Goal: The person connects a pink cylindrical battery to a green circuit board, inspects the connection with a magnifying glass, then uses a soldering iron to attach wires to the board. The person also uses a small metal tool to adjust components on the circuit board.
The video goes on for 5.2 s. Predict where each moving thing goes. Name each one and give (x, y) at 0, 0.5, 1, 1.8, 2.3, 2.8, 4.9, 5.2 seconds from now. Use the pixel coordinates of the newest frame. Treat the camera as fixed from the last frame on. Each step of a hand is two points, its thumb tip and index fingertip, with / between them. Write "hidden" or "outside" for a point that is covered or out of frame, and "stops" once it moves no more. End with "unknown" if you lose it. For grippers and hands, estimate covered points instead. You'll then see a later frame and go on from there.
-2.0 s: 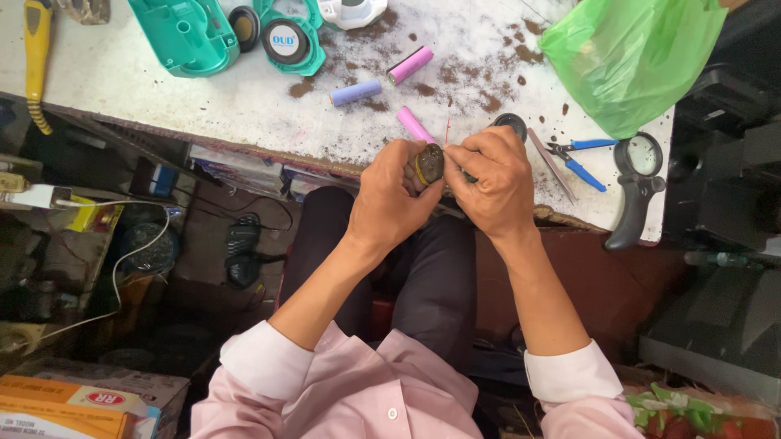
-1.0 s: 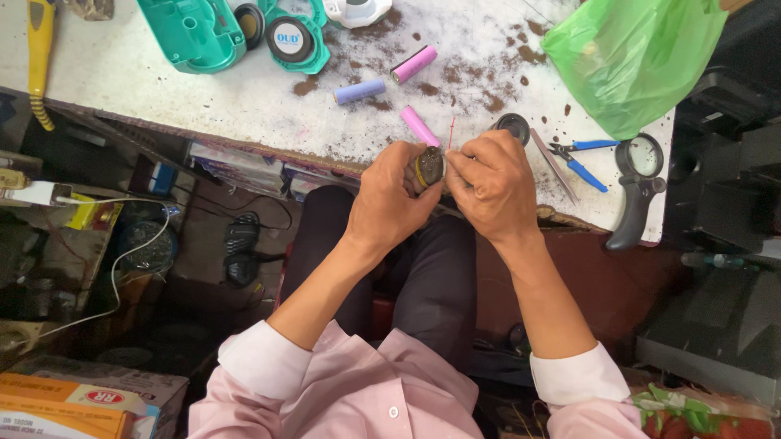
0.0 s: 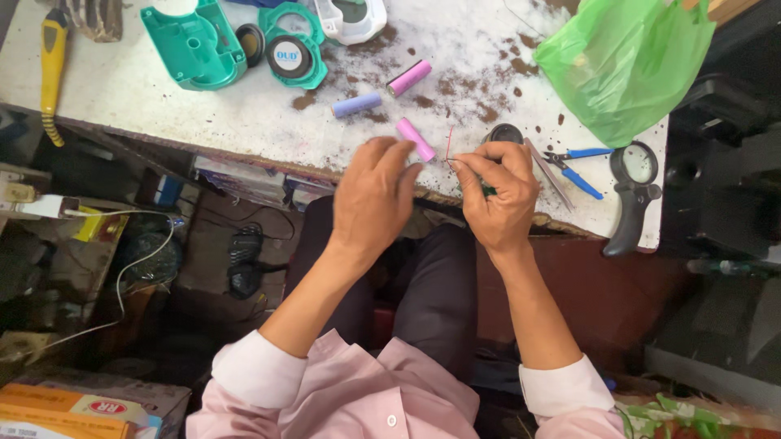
small round metal flux tin: (384, 160) (364, 150) stops
green circuit board with wires: (487, 189) (487, 193) (493, 193) (489, 195) (465, 189) (441, 182) stops
left hand: (419, 167)/(409, 141) (439, 165)/(434, 162) (434, 167)/(432, 160) (428, 165)/(423, 171) (433, 166)/(432, 179) (257, 256)/(258, 242) unknown
right hand: (455, 164)/(460, 157) (456, 165)/(459, 157) (463, 166)/(467, 160) (459, 170)/(464, 163) (452, 174)/(454, 163) (488, 204)/(484, 205) (273, 193)/(325, 160) (361, 240)/(417, 198)

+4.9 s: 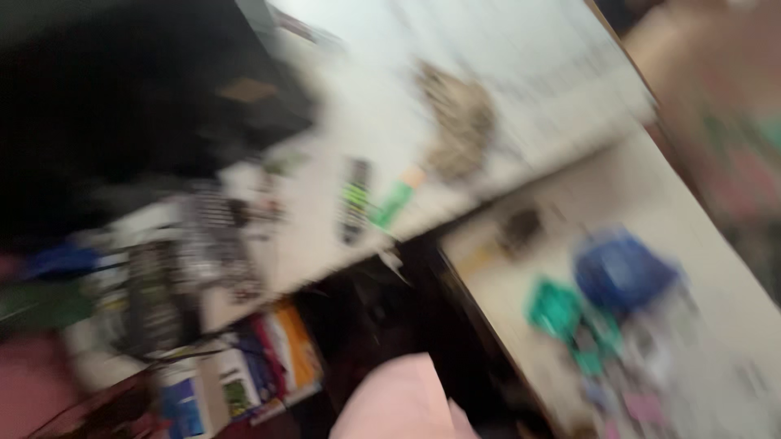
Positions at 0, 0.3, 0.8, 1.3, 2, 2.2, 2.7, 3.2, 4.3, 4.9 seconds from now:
pink cylindrical battery: outside outside outside outside outside outside outside (441, 385) (465, 422) outside
yellow soldering iron: (480, 259) (480, 259) (480, 259) (480, 259) (480, 259) (480, 259) (480, 259) (480, 259) hidden outside
left hand: (232, 26)/(172, 24) (466, 363)/(446, 337) outside outside outside outside outside (440, 386)/(451, 376) (464, 424)/(472, 423) outside
right hand: (488, 376)/(525, 371) outside outside outside outside outside outside (492, 373)/(493, 356) outside outside

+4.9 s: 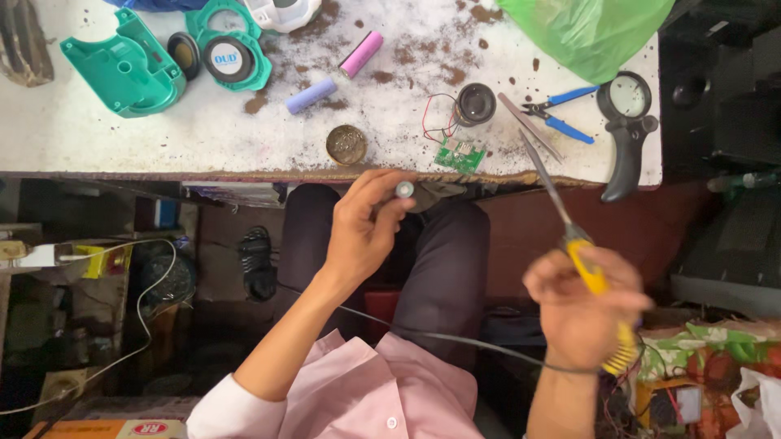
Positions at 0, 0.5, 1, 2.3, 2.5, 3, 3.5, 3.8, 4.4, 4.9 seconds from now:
pink cylindrical battery: (404, 190) (437, 180) (471, 187) (439, 145) (439, 144) (435, 149) (453, 142) (462, 141) (468, 144) (470, 145)
yellow soldering iron: (586, 266) (470, 197) (508, 204) (473, 160) (473, 160) (470, 160) (557, 198) (447, 222) (413, 214) (418, 209)
green circuit board with wires: (460, 157) (460, 157) (460, 157) hidden hidden hidden (472, 149) (479, 147) stops
left hand: (405, 201)/(413, 177) (442, 191)/(444, 162) (434, 105)/(418, 100) (424, 141)/(424, 139) (423, 149)/(425, 148) (424, 151)/(422, 152) (446, 152)/(439, 152) (460, 153)/(452, 154) (468, 154)/(454, 158) (469, 156)/(456, 159)
right hand: (635, 297)/(583, 257) (432, 192)/(457, 187) (461, 194)/(497, 197) (435, 156)/(466, 147) (432, 155)/(465, 148) (429, 165)/(462, 150) (570, 219)/(561, 182) (453, 217)/(454, 189) (407, 204)/(401, 183) (414, 201)/(407, 182)

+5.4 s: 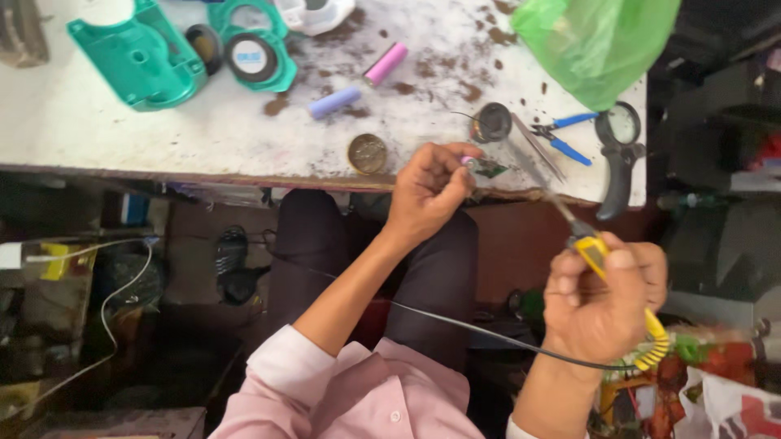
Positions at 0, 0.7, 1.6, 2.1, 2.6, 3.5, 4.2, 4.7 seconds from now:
yellow soldering iron: (600, 262) (561, 288) (542, 282) stops
left hand: (465, 173)/(457, 173) (454, 174)/(445, 175) (449, 175)/(445, 176) (454, 175)/(447, 176) (455, 176)/(449, 175) (456, 179)/(447, 179) stops
right hand: (618, 254)/(610, 255) (554, 275)/(559, 268) (527, 267)/(534, 257) stops

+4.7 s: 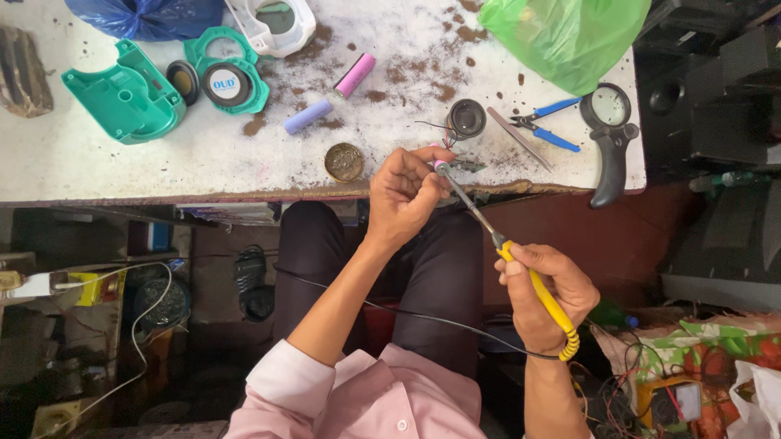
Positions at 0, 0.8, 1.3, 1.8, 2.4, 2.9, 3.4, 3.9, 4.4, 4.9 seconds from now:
yellow soldering iron: (527, 271) (515, 276) (522, 273) (518, 273) (520, 273) (516, 274) (510, 276) (530, 273) (549, 242) (511, 189)
right hand: (513, 260)/(517, 249) (504, 264)/(507, 251) (511, 264)/(515, 250) (507, 261)/(511, 250) (508, 263)/(513, 250) (506, 264)/(510, 251) (500, 264)/(503, 253) (520, 263)/(525, 252) (561, 253)/(546, 221) (482, 184)/(493, 169)

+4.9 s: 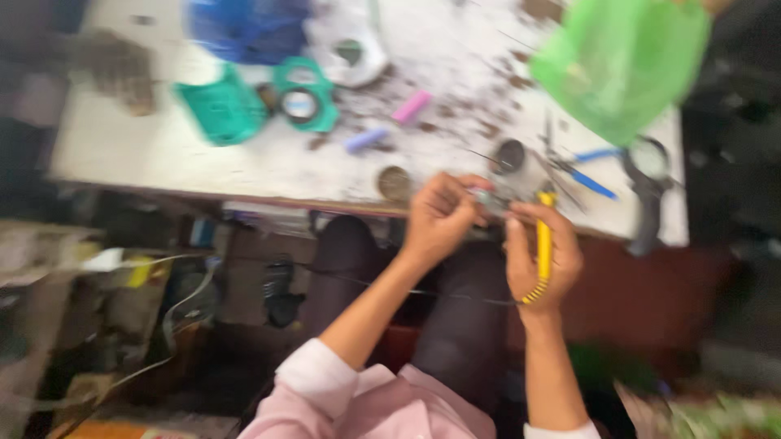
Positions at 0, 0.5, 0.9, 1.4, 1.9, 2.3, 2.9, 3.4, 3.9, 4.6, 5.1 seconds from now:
pink cylindrical battery: (483, 199) (489, 173) (500, 167) (503, 169) (498, 195) (486, 199) (485, 197) (481, 195) (484, 193) (483, 195) (479, 190)
yellow soldering iron: (545, 229) (521, 190) (530, 185) (540, 181) (535, 212) (527, 210) (518, 205) (511, 203) stops
left hand: (474, 196)/(468, 199) (475, 149)/(467, 167) (478, 147)/(475, 158) (496, 122)/(480, 145) (438, 136)/(440, 114) (469, 159)/(478, 137) (470, 187)/(479, 177) (460, 189)/(468, 177) (469, 189)/(469, 183) (471, 193)/(474, 186) (474, 199)/(476, 195)
right hand: (517, 221)/(529, 209) (492, 176)/(514, 165) (491, 148)/(489, 141) (509, 149)/(482, 154) (503, 204)/(532, 196) (488, 209)/(522, 198) (479, 204)/(514, 192) (474, 203)/(508, 190) (474, 202)/(508, 191) (476, 206)/(507, 194) (479, 205)/(514, 197)

